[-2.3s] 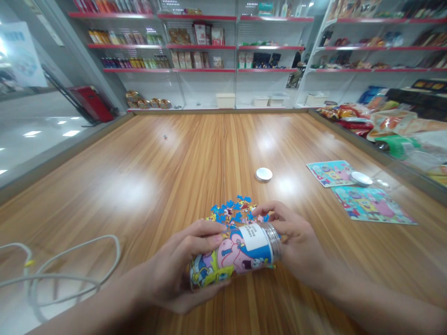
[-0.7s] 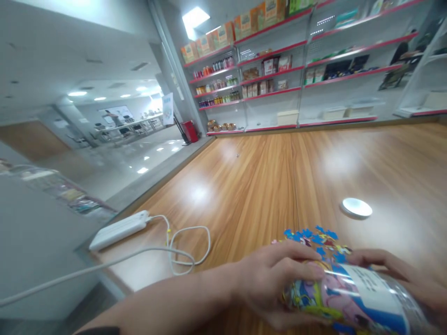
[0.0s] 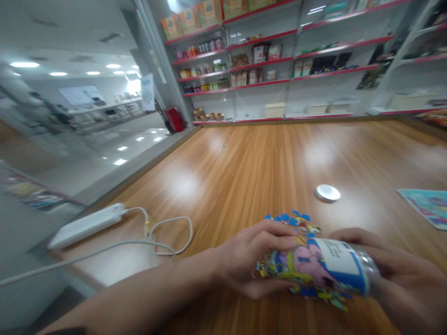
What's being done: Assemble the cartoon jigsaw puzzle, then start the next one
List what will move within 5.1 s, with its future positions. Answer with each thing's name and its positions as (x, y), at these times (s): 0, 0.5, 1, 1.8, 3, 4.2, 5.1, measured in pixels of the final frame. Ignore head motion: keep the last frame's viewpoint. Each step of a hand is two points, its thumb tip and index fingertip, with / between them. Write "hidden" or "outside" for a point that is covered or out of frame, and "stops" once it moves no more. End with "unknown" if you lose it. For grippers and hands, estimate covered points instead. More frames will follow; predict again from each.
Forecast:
clear plastic jar: (318, 265) (290, 247) (282, 237) (293, 252) (288, 274) (291, 257) (291, 249)
blue SpongeBob picture sheet: (313, 265) (286, 246) (281, 236) (289, 250) (286, 274) (290, 257) (283, 247)
left hand: (294, 300)/(300, 250) (273, 270)/(277, 228) (270, 238)/(269, 226) (288, 276)/(286, 229) (280, 279)/(289, 279) (284, 276)/(297, 236) (276, 257)/(283, 232)
right hand: (334, 263)/(325, 254) (328, 245)/(319, 245) (329, 247)/(320, 239) (314, 282)/(316, 237) (320, 300)/(320, 296) (325, 286)/(320, 258) (329, 282)/(319, 242)

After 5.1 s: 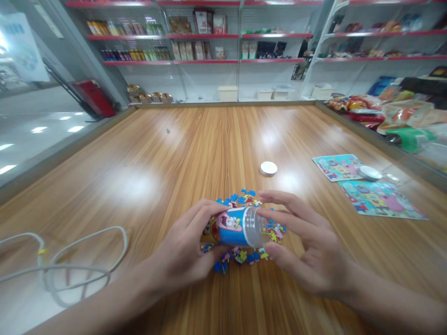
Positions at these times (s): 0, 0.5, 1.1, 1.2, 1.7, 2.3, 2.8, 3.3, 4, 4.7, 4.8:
clear plastic jar: (239, 227) (234, 233) (227, 230) (227, 231) (233, 242) (243, 262) (243, 249) (239, 248) (233, 245) (236, 250) (237, 253)
blue SpongeBob picture sheet: (231, 227) (227, 233) (223, 232) (223, 232) (231, 242) (241, 261) (240, 248) (238, 247) (230, 245) (234, 250) (235, 251)
left hand: (226, 239)/(230, 213) (226, 244)/(224, 219) (235, 243)/(232, 216) (234, 245)/(235, 218) (228, 251)/(240, 229) (229, 268)/(243, 256) (233, 269)/(242, 230) (229, 266)/(242, 224) (229, 266)/(239, 224) (230, 270)/(245, 233) (231, 272)/(246, 234)
right hand: (266, 247)/(257, 215) (267, 253)/(249, 220) (277, 241)/(257, 215) (276, 242)/(256, 216) (265, 251)/(262, 248) (264, 278)/(249, 267) (272, 261)/(254, 255) (286, 258)/(286, 275) (267, 263)/(264, 263) (265, 265)/(253, 258) (263, 263)/(247, 255)

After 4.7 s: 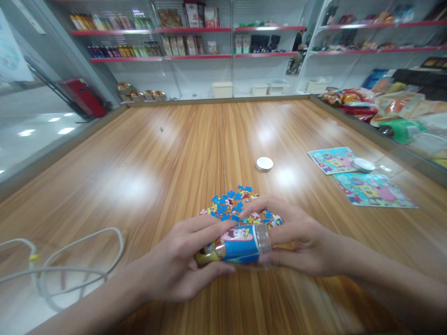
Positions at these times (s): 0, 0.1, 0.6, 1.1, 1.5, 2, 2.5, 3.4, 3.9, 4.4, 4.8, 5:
clear plastic jar: (233, 246) (234, 248) (236, 254) (237, 259) (237, 257) (239, 259) (238, 252) (236, 251) (236, 247) (212, 195) (181, 175) (183, 171)
blue SpongeBob picture sheet: (230, 246) (231, 247) (231, 256) (233, 259) (231, 258) (231, 259) (234, 254) (232, 252) (232, 248) (267, 185) (265, 188) (262, 200)
left hand: (227, 265)/(241, 228) (228, 268)/(242, 229) (233, 281)/(244, 234) (234, 287)/(246, 245) (235, 284)/(245, 238) (234, 288)/(247, 248) (235, 282)/(242, 233) (228, 264)/(242, 231) (232, 263)/(240, 226) (203, 210)/(205, 191) (190, 184)/(179, 177) (192, 187)/(174, 173)
right hand: (262, 259)/(250, 253) (260, 257)/(244, 250) (264, 269)/(268, 271) (269, 245)/(267, 266) (276, 258)/(269, 273) (270, 273)/(260, 272) (266, 269)/(257, 266) (267, 261)/(254, 255) (261, 260)/(257, 261) (292, 195)/(287, 192) (284, 183)/(278, 183) (275, 190)/(272, 190)

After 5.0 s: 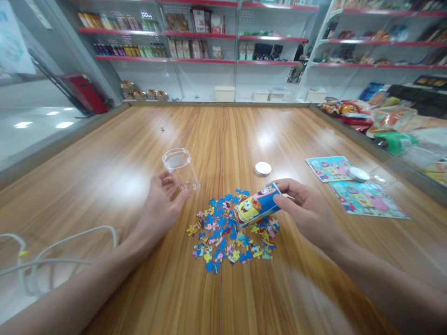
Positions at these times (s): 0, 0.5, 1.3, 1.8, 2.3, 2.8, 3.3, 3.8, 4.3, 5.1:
clear plastic jar: (182, 172) (180, 171) (180, 171) (180, 171) (180, 171) (180, 171) (168, 144) (199, 143) stops
blue SpongeBob picture sheet: (258, 205) (233, 264) (235, 218) (238, 210) (243, 175) (232, 175) (230, 174) (229, 173) stops
left hand: (189, 189)/(172, 173) (221, 227)/(247, 238) (214, 214)/(215, 215) (208, 205)/(214, 202) (210, 211)/(218, 199) (187, 191)/(167, 176) (189, 150)/(181, 147) (209, 159)/(202, 143) (190, 164)/(182, 150) (211, 251)/(230, 216)
right hand: (272, 195)/(269, 195) (266, 236)/(268, 244) (259, 214)/(251, 206) (265, 202)/(260, 195) (262, 170)/(261, 168) (262, 161)/(260, 158) (246, 175)/(245, 170) (247, 174)/(245, 172) (265, 176)/(259, 174) (318, 273)/(293, 218)

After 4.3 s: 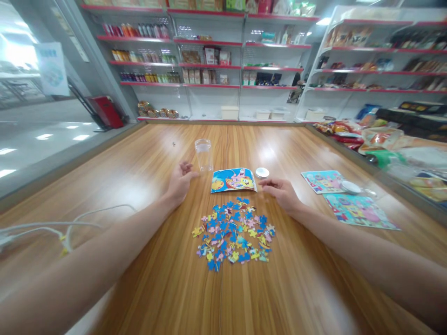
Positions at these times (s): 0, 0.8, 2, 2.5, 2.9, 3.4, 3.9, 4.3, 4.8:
pile of loose jigsaw pieces: (234, 232) (234, 232) hidden (249, 242) (235, 248) (238, 242) (236, 246) stops
left hand: (197, 174)/(190, 162) (212, 256)/(231, 221) unknown
right hand: (264, 186)/(258, 185) (311, 276)/(289, 225) (292, 277)/(272, 227) (270, 296)/(255, 213) (228, 278)/(231, 216) (249, 233)/(243, 207) (248, 255)/(239, 238) (251, 259)/(251, 259) (250, 257)/(248, 257)

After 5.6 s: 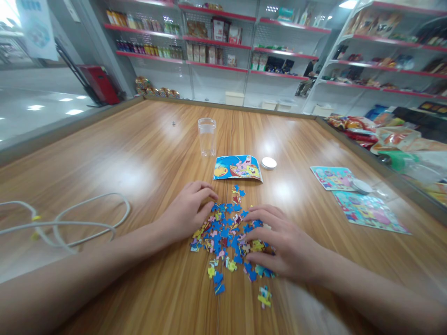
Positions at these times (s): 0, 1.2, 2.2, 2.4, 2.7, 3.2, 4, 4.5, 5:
pile of loose jigsaw pieces: (230, 236) (237, 243) (242, 246) (243, 246) (243, 248) (243, 247) (244, 246) (243, 245) (237, 243)
left hand: (212, 201)/(216, 201) (226, 251)/(248, 231) (233, 282)/(251, 227) (233, 281)/(255, 233) (232, 280)/(257, 239) (231, 279)/(257, 242) (231, 284)/(254, 230) (231, 273)/(252, 223) (227, 238)/(238, 204)
right hand: (250, 256)/(248, 244) (254, 244)/(248, 244) (258, 227)/(248, 203) (273, 226)/(264, 222) (271, 230)/(269, 233) (268, 227)/(262, 222) (273, 230)/(253, 225) (272, 235)/(250, 224) (255, 243)/(240, 215)

